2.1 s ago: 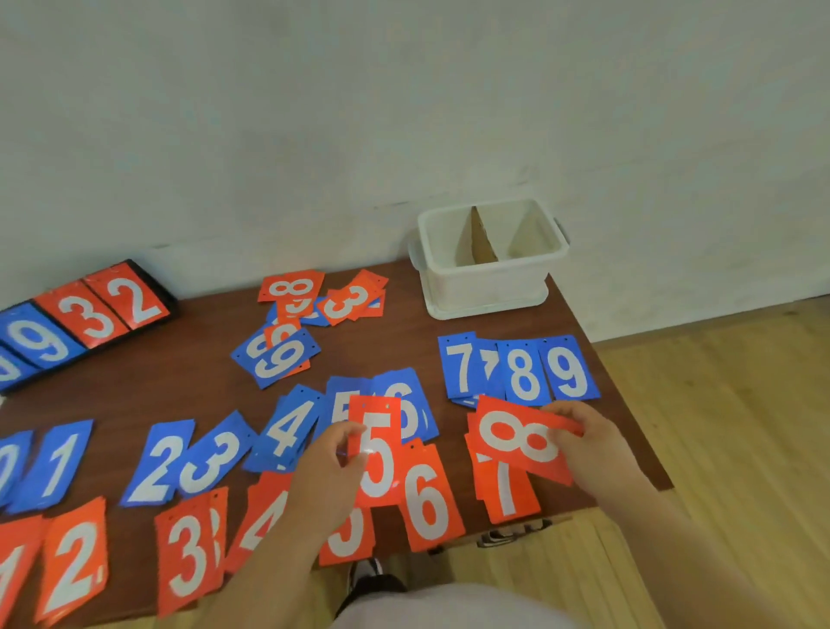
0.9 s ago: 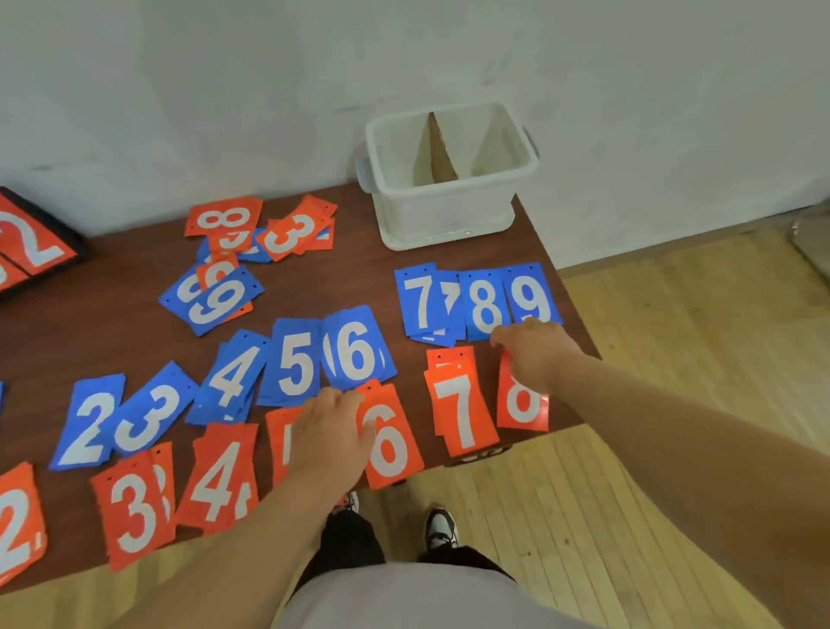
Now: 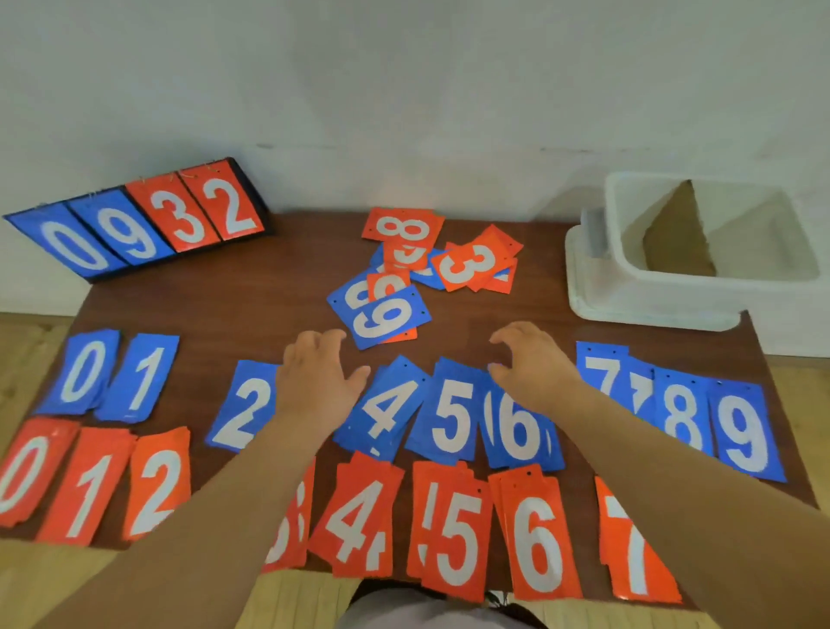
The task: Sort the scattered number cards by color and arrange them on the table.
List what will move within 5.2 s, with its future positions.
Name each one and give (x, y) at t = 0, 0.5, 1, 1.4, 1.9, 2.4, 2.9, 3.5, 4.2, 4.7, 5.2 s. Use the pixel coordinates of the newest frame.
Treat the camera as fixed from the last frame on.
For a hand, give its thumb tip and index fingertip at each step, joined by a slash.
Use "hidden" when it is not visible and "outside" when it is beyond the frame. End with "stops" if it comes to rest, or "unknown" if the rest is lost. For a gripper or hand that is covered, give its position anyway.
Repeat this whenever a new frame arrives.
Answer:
red 8 card: (401, 227) (402, 225) (402, 236) (378, 242) (398, 317) (446, 390) (436, 556) (159, 575) (127, 574) (403, 508) (671, 562)
red 3 card: (467, 263) (467, 267) (471, 269) (492, 273) (518, 312) (569, 351) (575, 517) (356, 542) (264, 504) stops
red 0 card: (494, 249) (490, 248) (490, 259) (495, 302) (523, 334) (537, 321) stops
left hand: (366, 366)/(340, 334) (392, 234)/(373, 214) (390, 237)/(385, 213) (359, 237)/(356, 222) (370, 296)/(373, 275) (411, 372)/(416, 346) (397, 541)/(405, 501) (102, 582)/(100, 531) (74, 561)/(72, 523) (362, 486)/(388, 458) (643, 518)/(674, 509)
right hand: (492, 367)/(493, 342) (466, 252)/(500, 235) (468, 265)/(494, 231) (502, 273)/(528, 242) (548, 327)/(573, 302) (613, 355)/(614, 358) (632, 513)/(637, 473) (372, 504)/(359, 466) (243, 477)/(250, 435) (422, 535)/(408, 524) (713, 592)/(712, 576)

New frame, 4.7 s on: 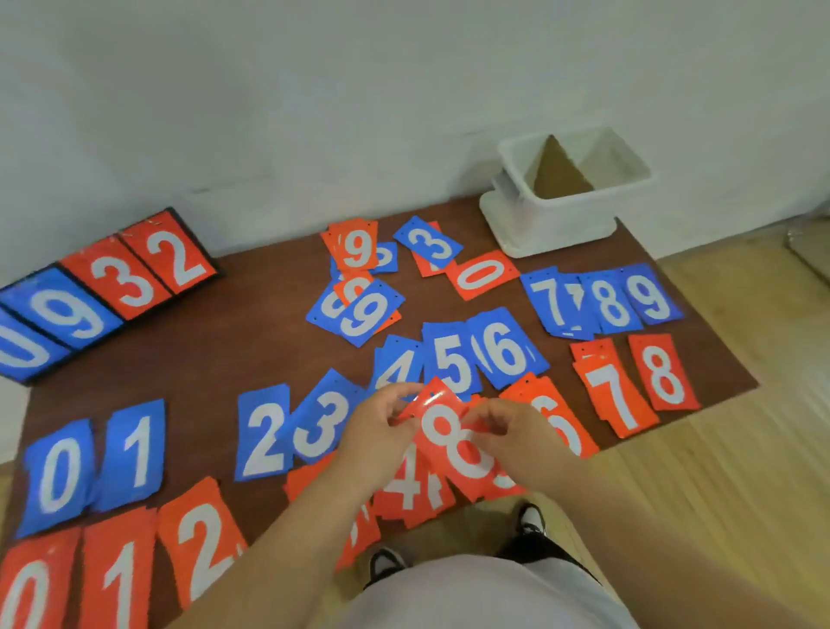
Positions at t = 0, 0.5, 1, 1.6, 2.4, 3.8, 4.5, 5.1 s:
red 8 card: (449, 434) (637, 394) (657, 373) stops
red 0 card: (481, 274) (481, 274) (481, 274) (478, 272) (473, 280) (581, 417) (494, 447) (627, 283)
blue 9 card: (367, 313) (367, 313) (367, 313) (367, 313) (372, 299) (527, 414) (453, 392) (681, 275)
left hand: (413, 424)/(427, 389) (613, 364)/(629, 347) (590, 342)/(574, 316) (377, 334)/(346, 315) (368, 313)/(358, 288) (502, 419)/(497, 391) (446, 449)/(456, 403) (589, 308)/(599, 280)
right hand: (476, 439)/(464, 431) (672, 392)/(667, 380) (664, 361)/(661, 342) (494, 287)/(481, 272) (477, 269)/(467, 266) (580, 396)/(557, 384) (484, 395)/(476, 380) (695, 263)/(673, 251)

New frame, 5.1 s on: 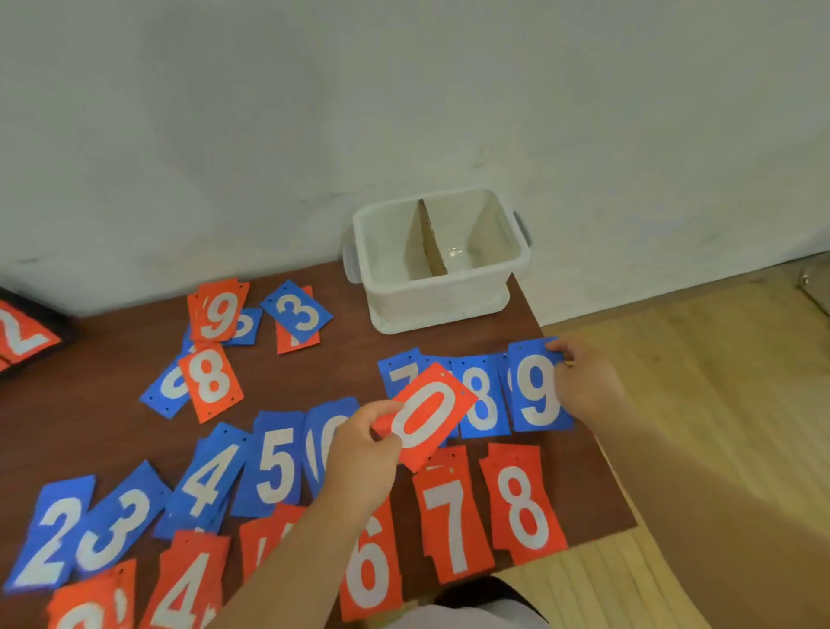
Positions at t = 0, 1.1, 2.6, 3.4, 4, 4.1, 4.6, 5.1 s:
red 0 card: (423, 415) outside outside outside stops
red 8 card: (210, 380) (210, 380) (210, 380) (210, 380) (209, 377) (211, 376) (223, 383) (214, 432)
blue 2 card: (170, 388) (170, 388) (170, 388) (170, 388) (177, 381) (178, 379) (141, 399) (274, 530)
left hand: (391, 435)/(404, 401) outside outside (37, 529)/(22, 482) (178, 401)/(164, 374) (178, 401)/(164, 372) (131, 424)/(106, 385) (200, 550)/(234, 464)
right hand: (568, 367)/(549, 348) (16, 625)/outside outside (196, 503)/(225, 461) (215, 404)/(229, 372) (217, 401)/(229, 368) (248, 390)/(235, 366) (228, 427)/(224, 359)

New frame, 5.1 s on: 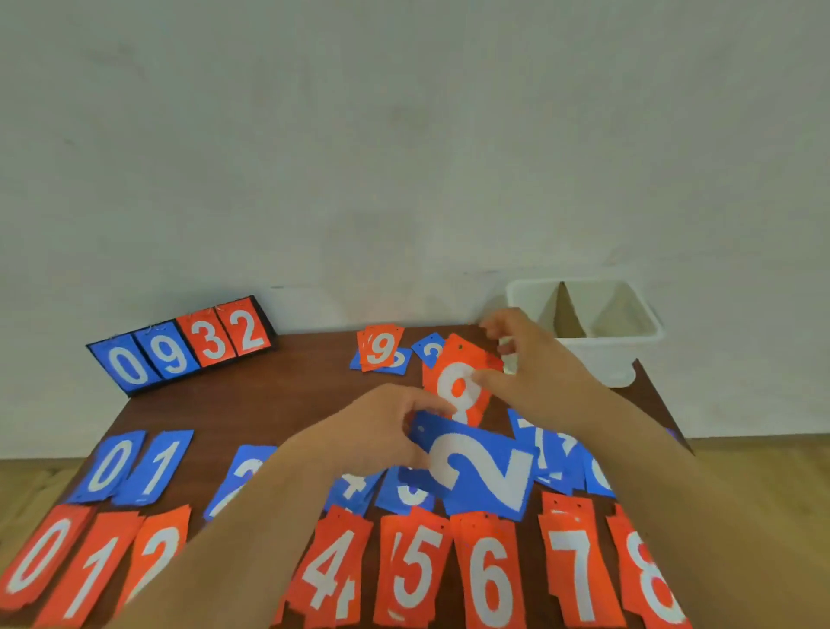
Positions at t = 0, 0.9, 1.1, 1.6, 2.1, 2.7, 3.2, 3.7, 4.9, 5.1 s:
red 8 card: (458, 381) (462, 469) (541, 511) (650, 572) (658, 551) stops
blue 2 card: (477, 467) (653, 495) (720, 554) outside (604, 526) (257, 522) (232, 477) stops
left hand: (429, 464)/(454, 414) (447, 486)/(471, 471) (521, 521)/(550, 508) (659, 587)/(668, 551) (608, 551)/(601, 516) (224, 573)/(230, 530) (185, 498)/(204, 468) (218, 478)/(225, 459) (322, 385)/(315, 369) (335, 390)/(327, 373)
right hand: (472, 377)/(479, 333) (691, 511)/(687, 494) (755, 594)/(758, 576) outside (645, 558)/(648, 543) (280, 525)/(273, 517) (232, 489)/(231, 478) (262, 470)/(277, 454) (399, 383)/(403, 370) (406, 392)/(410, 381)

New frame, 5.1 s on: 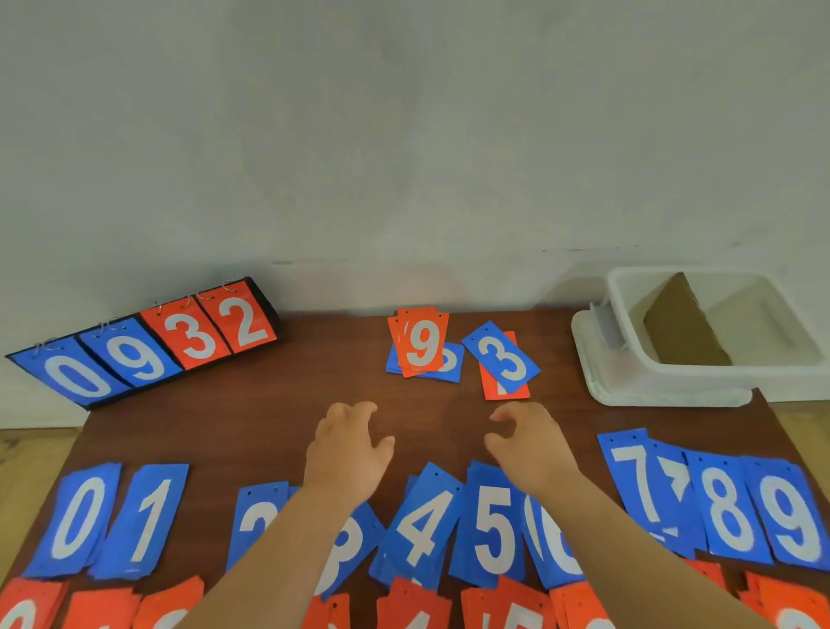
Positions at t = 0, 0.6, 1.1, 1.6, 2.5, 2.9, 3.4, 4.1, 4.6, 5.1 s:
red 9 card: (423, 341) (427, 347) (388, 370) (356, 388) (423, 502) (518, 578) (429, 588) outside (243, 562) outside
blue 3 card: (501, 357) (492, 351) (496, 367) (510, 392) (597, 510) (771, 613) (675, 589) (352, 518) (340, 538) (340, 538)
red 9 card: hidden (419, 322) (378, 341) (345, 378) stops
red 7 card: (502, 386) (500, 368) (504, 403) (510, 407) stops
red 9 card: hidden (399, 330) (404, 390) (386, 385) stops
left hand: (391, 430)/(373, 400) (430, 364)/(421, 335) (387, 387)/(377, 365) (340, 395)/(343, 362) (400, 540)/(399, 513) (493, 619)/(502, 605) outside/(405, 621) outside (204, 595)/(208, 580) outside
right hand: (490, 434)/(490, 414) (487, 367)/(506, 346) (491, 388)/(515, 366) (534, 396)/(536, 386) (636, 540)/(635, 521) outside outside/(734, 604) (368, 536)/(367, 522) (349, 574)/(352, 568) outside

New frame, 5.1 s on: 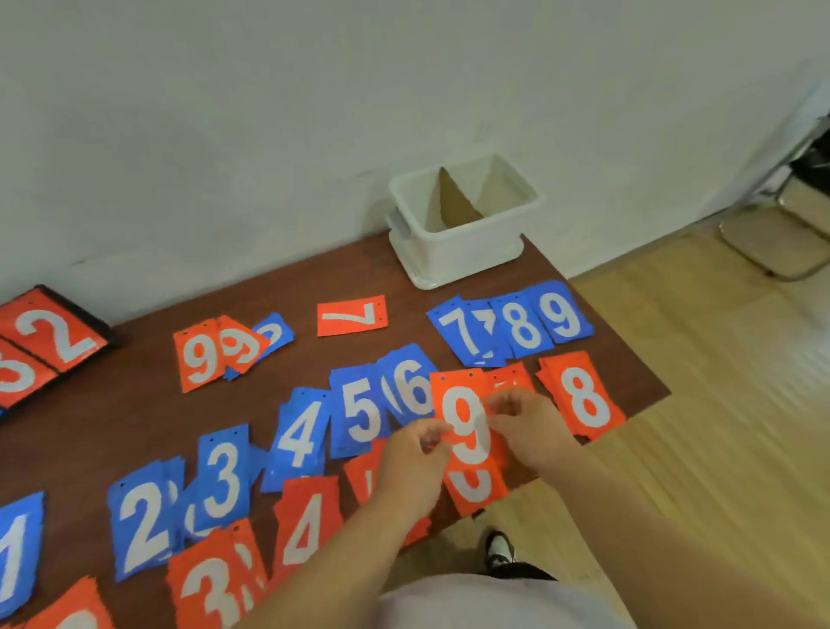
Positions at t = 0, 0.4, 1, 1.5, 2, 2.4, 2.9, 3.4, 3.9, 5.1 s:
red 9 card: (464, 419) (625, 374) stops
red 9 card: (198, 355) (198, 355) (198, 355) (198, 355) (199, 356) (203, 356) (212, 388) (386, 501) (357, 526) (625, 377)
red 7 card: (351, 315) (351, 315) (351, 315) (351, 315) (345, 316) (348, 314) (381, 327) (526, 473) (508, 478) (554, 401)
left hand: (446, 444)/(455, 429) (585, 395)/(591, 384) (502, 379)/(492, 367) (356, 390)/(339, 375) (224, 362)/(189, 361) (222, 357)/(189, 352) (204, 407)/(203, 384) (396, 531)/(382, 502) (351, 549)/(345, 523) (567, 380)/(549, 363)
right hand: (491, 421)/(484, 409) (644, 367)/(635, 366) (634, 363)/(629, 354) (476, 341)/(469, 328) (365, 323)/(368, 305) (366, 322)/(368, 309) (403, 310)/(400, 282) (531, 423)/(504, 397) (503, 428)/(484, 414) (651, 367)/(632, 355)

